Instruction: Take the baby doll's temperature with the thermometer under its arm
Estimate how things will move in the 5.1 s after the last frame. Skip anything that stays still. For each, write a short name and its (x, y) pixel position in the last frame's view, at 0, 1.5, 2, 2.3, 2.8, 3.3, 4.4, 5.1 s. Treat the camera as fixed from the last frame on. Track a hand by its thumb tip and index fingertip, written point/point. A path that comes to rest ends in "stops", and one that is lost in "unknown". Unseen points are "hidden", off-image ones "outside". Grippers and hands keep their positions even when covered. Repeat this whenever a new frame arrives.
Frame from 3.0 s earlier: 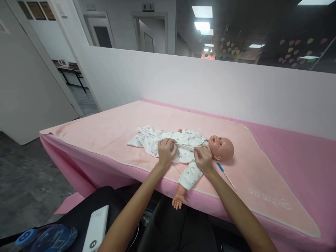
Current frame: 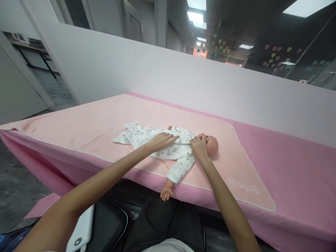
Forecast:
left hand: (168, 139)/(177, 138) (168, 131)/(170, 128) (182, 129)/(178, 130) (182, 130)/(177, 133) (181, 130)/(176, 133) (181, 130)/(176, 133) (181, 130)/(176, 133) (181, 127)/(179, 124)
right hand: (196, 144)/(191, 146) (195, 138)/(194, 136) (207, 134)/(206, 135) (212, 135)/(209, 135) (213, 139)/(206, 138) (219, 138)/(207, 138) (216, 136)/(211, 137) (216, 136)/(211, 138)

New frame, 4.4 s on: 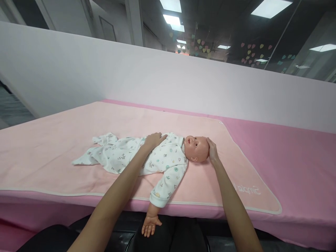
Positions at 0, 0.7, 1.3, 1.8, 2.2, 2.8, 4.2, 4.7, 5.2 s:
thin thermometer stick with blue cap: hidden hidden hidden hidden hidden hidden (176, 136) (209, 176) (210, 176)
white patterned baby onesie: (150, 157) (150, 157) (150, 157) (142, 154) stops
left hand: (167, 135)/(161, 140) (167, 133)/(164, 130) (179, 148)/(179, 147) (178, 147)/(180, 147) (177, 152)/(180, 149) (170, 133)/(171, 135) (176, 141)/(177, 141) (176, 140)/(178, 142) (175, 140)/(177, 139)
right hand: (207, 137)/(202, 139) (207, 137)/(202, 140) (199, 129)/(196, 132) (179, 134)/(179, 138) (186, 135)/(186, 139) unknown

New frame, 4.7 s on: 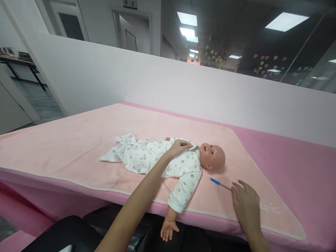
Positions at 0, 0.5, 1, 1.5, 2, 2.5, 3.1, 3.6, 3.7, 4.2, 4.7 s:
white patterned baby onesie: (160, 154) (159, 154) (161, 155) (161, 155) (161, 155) (160, 155) (161, 155) (160, 155) (160, 155) (162, 161) (162, 161)
left hand: (193, 146)/(193, 148) (191, 146)/(192, 145) (191, 150)/(193, 149) (191, 151)/(192, 149) (191, 153)/(193, 151) (191, 151)/(193, 150) (191, 154)/(192, 149) (191, 154)/(193, 148) (191, 156)/(194, 147) (181, 154)/(183, 149) (182, 153)/(183, 151)
right hand: (231, 187)/(228, 185) (192, 155)/(190, 152) (194, 154)/(192, 147) (193, 153)/(190, 148) (194, 153)/(192, 148) (194, 153)/(192, 149) (193, 153)/(189, 152) (193, 152)/(189, 149) (193, 152)/(190, 149) (193, 153)/(189, 148) (182, 153)/(180, 150)

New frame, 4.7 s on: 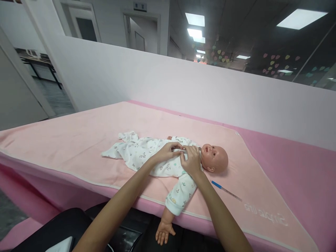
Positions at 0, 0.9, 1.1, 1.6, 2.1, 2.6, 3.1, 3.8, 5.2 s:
left hand: (182, 153)/(184, 151) (182, 154)/(180, 147) (182, 154)/(179, 147) (181, 152)/(178, 146) (183, 152)/(182, 149) (181, 155)/(180, 151) (172, 156)/(172, 153) (173, 160)/(172, 160) (170, 161)/(169, 160)
right hand: (183, 152)/(181, 150) (184, 151)/(183, 152) (184, 151)/(182, 152) (185, 151)/(183, 152) (185, 151)/(183, 151) (188, 151)/(184, 151) (189, 151)/(184, 149) (174, 155)/(173, 158) (176, 153)/(176, 158)

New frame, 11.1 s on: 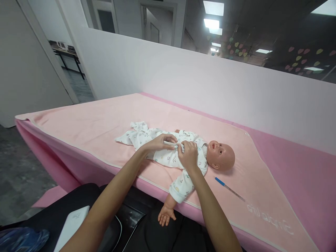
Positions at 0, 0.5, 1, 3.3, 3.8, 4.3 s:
white patterned baby onesie: (167, 153) (167, 152) (166, 152) (198, 160) stops
left hand: (176, 149)/(177, 144) (175, 144)/(176, 140) (175, 142)/(175, 141) unknown
right hand: (180, 144)/(180, 148) (176, 147)/(176, 144) (175, 146)/(176, 144) (245, 206)/(245, 200) (244, 205)/(245, 199) (248, 203)/(245, 200)

